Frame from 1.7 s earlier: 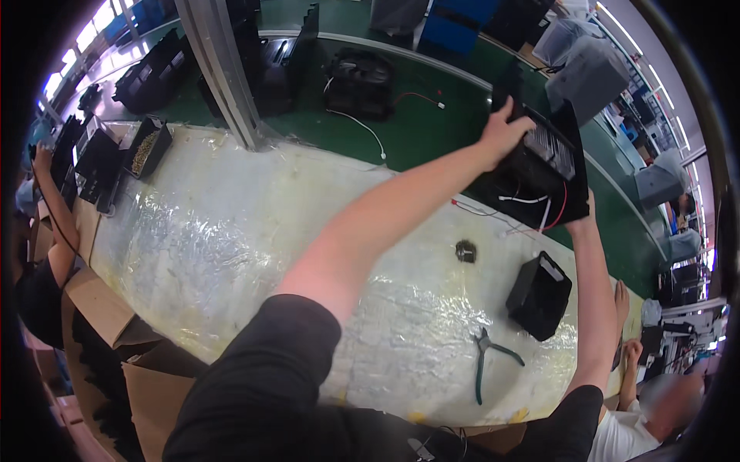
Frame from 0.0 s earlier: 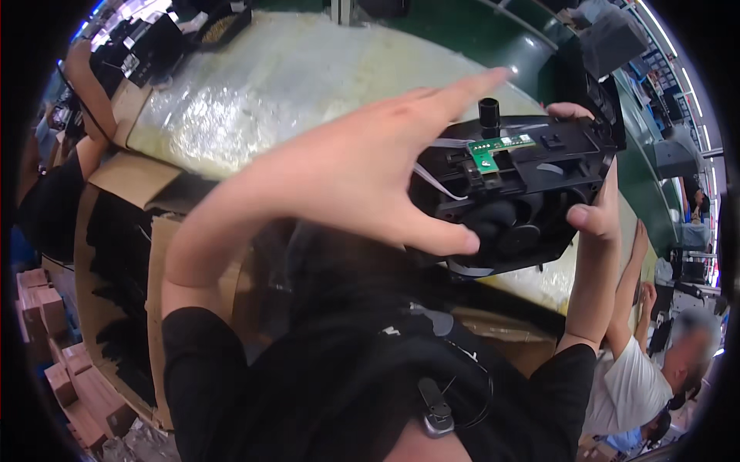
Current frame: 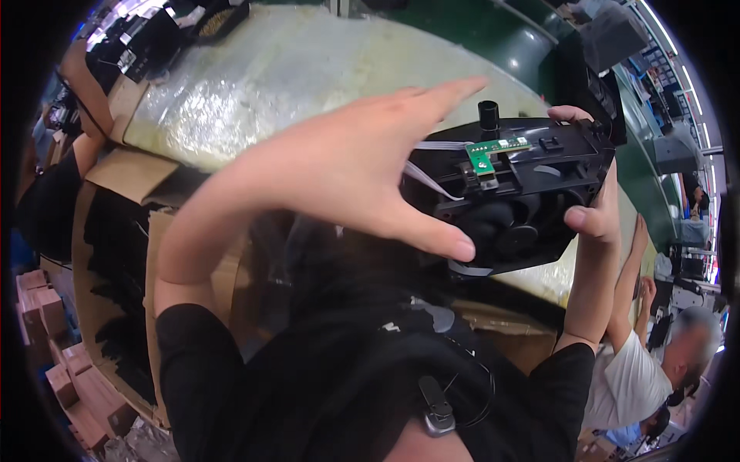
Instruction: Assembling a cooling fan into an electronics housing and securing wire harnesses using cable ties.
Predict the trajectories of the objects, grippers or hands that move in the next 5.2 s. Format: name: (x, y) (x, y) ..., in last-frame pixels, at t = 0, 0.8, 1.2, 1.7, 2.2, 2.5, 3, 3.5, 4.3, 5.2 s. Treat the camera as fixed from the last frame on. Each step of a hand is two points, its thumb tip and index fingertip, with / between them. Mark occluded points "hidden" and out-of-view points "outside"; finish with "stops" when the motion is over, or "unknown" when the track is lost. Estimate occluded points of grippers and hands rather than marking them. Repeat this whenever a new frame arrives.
cooling fan and heatsink assembly: (509, 194) (430, 175) (430, 175) (439, 180) (443, 173) stops
thin black cable tie: hidden hidden hidden (599, 186) (425, 170) (443, 162) (458, 134) (442, 130) (418, 157) (424, 164)
left hand: (453, 232)/(483, 106) (381, 151)/(385, 137) (384, 151)/(388, 138) (379, 157)/(384, 139) (408, 165)/(412, 162) (405, 157)/(411, 168) (389, 162)/(398, 140) (383, 173)/(395, 156) (391, 190)/(401, 159) (400, 166)/(406, 159)
right hand: (569, 213)/(548, 102) (491, 166)/(495, 156) (586, 184)/(590, 190) (605, 183)/(609, 190) (443, 149)/(446, 145) (443, 149)/(434, 139) (455, 120)/(444, 112) (436, 120)/(428, 112) (418, 149)/(410, 139) (430, 152)/(420, 143)

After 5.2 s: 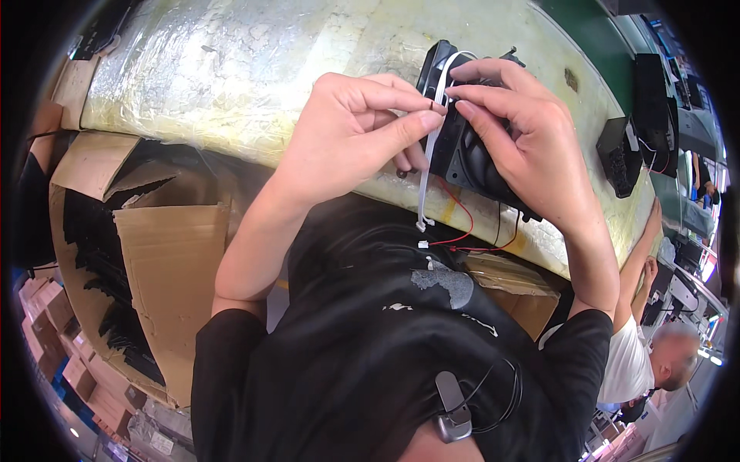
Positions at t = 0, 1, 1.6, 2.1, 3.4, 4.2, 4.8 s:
cooling fan and heatsink assembly: (474, 141) (474, 141) (474, 141) (474, 141) (474, 141) (523, 125) (639, 199)
green-handled cutting pliers: (563, 181) (563, 181) (563, 181) (578, 189) (601, 204) (592, 216) (592, 216)
thin black cable tie: (445, 104) (432, 139) (401, 118) (397, 125) (469, 122) hidden hidden
left hand: (433, 123)/(441, 113) (443, 140)/(437, 103) (414, 130)/(428, 114) (412, 127)/(420, 114) (224, 154)/(228, 154) outside unknown
right hand: (474, 108)/(461, 92) (465, 131)/(460, 126) (499, 146)/(501, 131) (574, 203)/(591, 189) (587, 204)/(602, 184) (529, 177)/(538, 124) (636, 246)/(636, 210)

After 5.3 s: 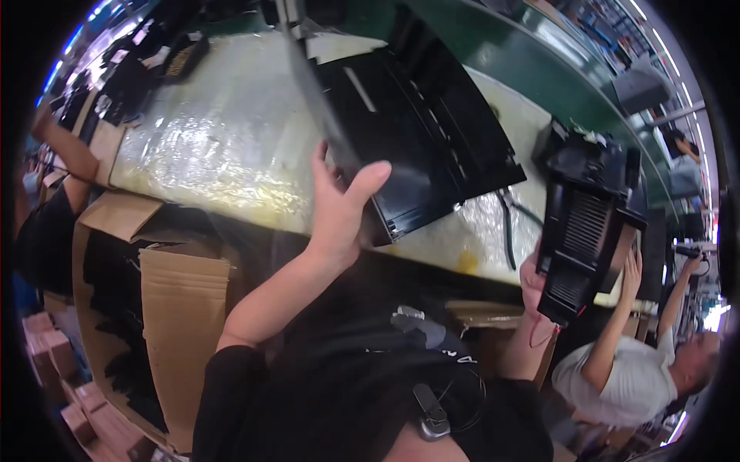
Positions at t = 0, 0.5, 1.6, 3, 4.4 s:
cooling fan and heatsink assembly: (587, 225) (485, 230) (448, 218) (423, 184) (536, 48)
black plastic housing shell: (405, 133) (380, 131) (367, 134) (386, 132) (527, 55)
left hand: (382, 163)/(333, 140) (338, 138)/(301, 127) (328, 165)/(311, 141) (339, 211)/(362, 195) outside
right hand: (573, 262)/(562, 235) (550, 249)/(521, 204) (494, 218)/(459, 194) (502, 141)/(482, 141) (606, 61)/(598, 58)

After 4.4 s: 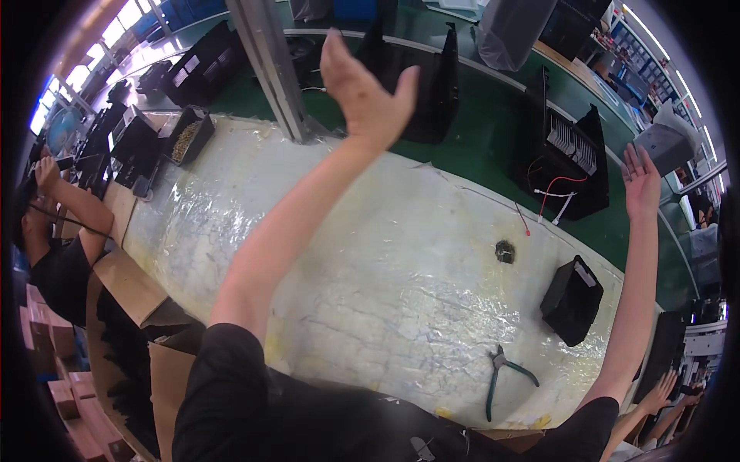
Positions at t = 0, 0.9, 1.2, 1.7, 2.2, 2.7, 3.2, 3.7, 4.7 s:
black plastic housing shell: (419, 83) (329, 293) (224, 326) (200, 241) (200, 220) (189, 241) stops
cooling fan and heatsink assembly: (303, 64) (303, 64) (303, 64) (303, 64) (309, 69) (438, 80) (448, 418) (439, 406) (401, 345)
left hand: (424, 78)/(349, 34) (219, 246)/(220, 239) (135, 315)/(140, 306) (144, 287)/(143, 279) (143, 270)/(145, 263) (108, 407)/(98, 392) (377, 433)/(392, 344) (357, 395)/(366, 372) (355, 326)/(342, 287)
right hand: (645, 156)/(636, 148) (566, 224)/(555, 206) (509, 206)/(499, 188) (384, 61)/(381, 67) (339, 56)/(337, 65) (496, 81)/(485, 79) (496, 429)/(512, 357) (446, 427)/(469, 379) (576, 304)/(577, 293)

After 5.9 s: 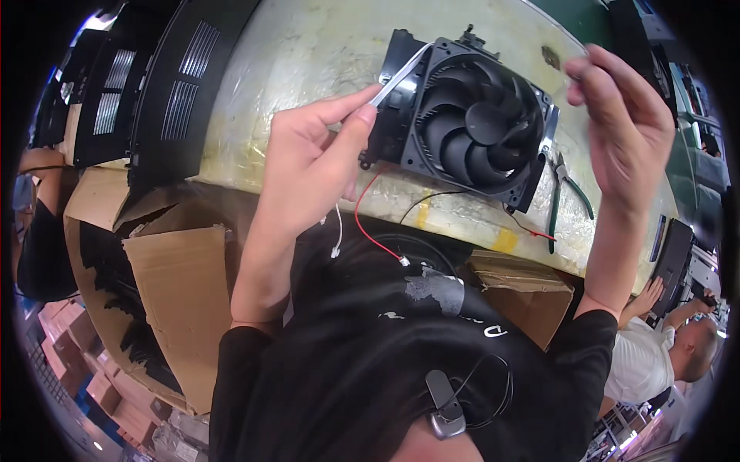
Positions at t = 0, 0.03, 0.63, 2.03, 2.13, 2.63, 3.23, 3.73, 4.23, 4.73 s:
thin black cable tie: (555, 90) (535, 88) (472, 47) (417, 92) (415, 94) (419, 95) (420, 104) (430, 112) (410, 118) (372, 110)
left hand: (369, 114)/(382, 92) (370, 115)/(383, 93) (380, 120)/(398, 102) (380, 112)/(382, 93) (380, 105)/(388, 104) (403, 122)/(402, 83) (402, 131)/(383, 56) (415, 131)/(414, 108) (391, 126)/(400, 108) (375, 116)/(376, 105)
right hand: (597, 81)/(576, 51) (582, 71)/(561, 42) (473, 23)/(467, 11) (434, 93)/(423, 79) (436, 93)/(425, 80) (437, 94)/(426, 84) (438, 97)/(426, 89) (435, 113)/(438, 108) (532, 148)/(539, 135) (558, 204)/(577, 185)

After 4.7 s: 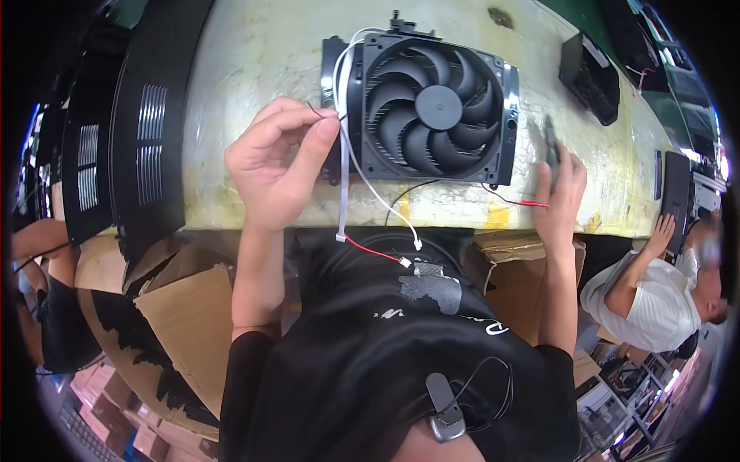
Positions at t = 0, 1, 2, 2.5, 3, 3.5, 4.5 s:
cooling fan and heatsink assembly: (425, 110) (425, 110) (425, 110) (444, 115) (431, 106) (533, 106) (563, 118)
green-handled cutting pliers: (553, 150) (415, 134) (570, 139) (570, 139) (570, 139) (570, 139) hidden
thin black cable tie: (333, 117) (374, 120) (396, 124) hidden hidden hidden hidden
left hand: (332, 125)/(329, 113) (358, 133)/(353, 119) (259, 225)/(254, 227) (455, 193)/(324, 91) (441, 184)/(308, 74) (611, 124)/outside unknown
right hand: (548, 165)/(563, 141) (484, 155)/(417, 117) (616, 295)/(612, 269) (397, 215)/(398, 212) (462, 240)/(484, 206) (507, 152)/(549, 118) (584, 174)/(591, 137)

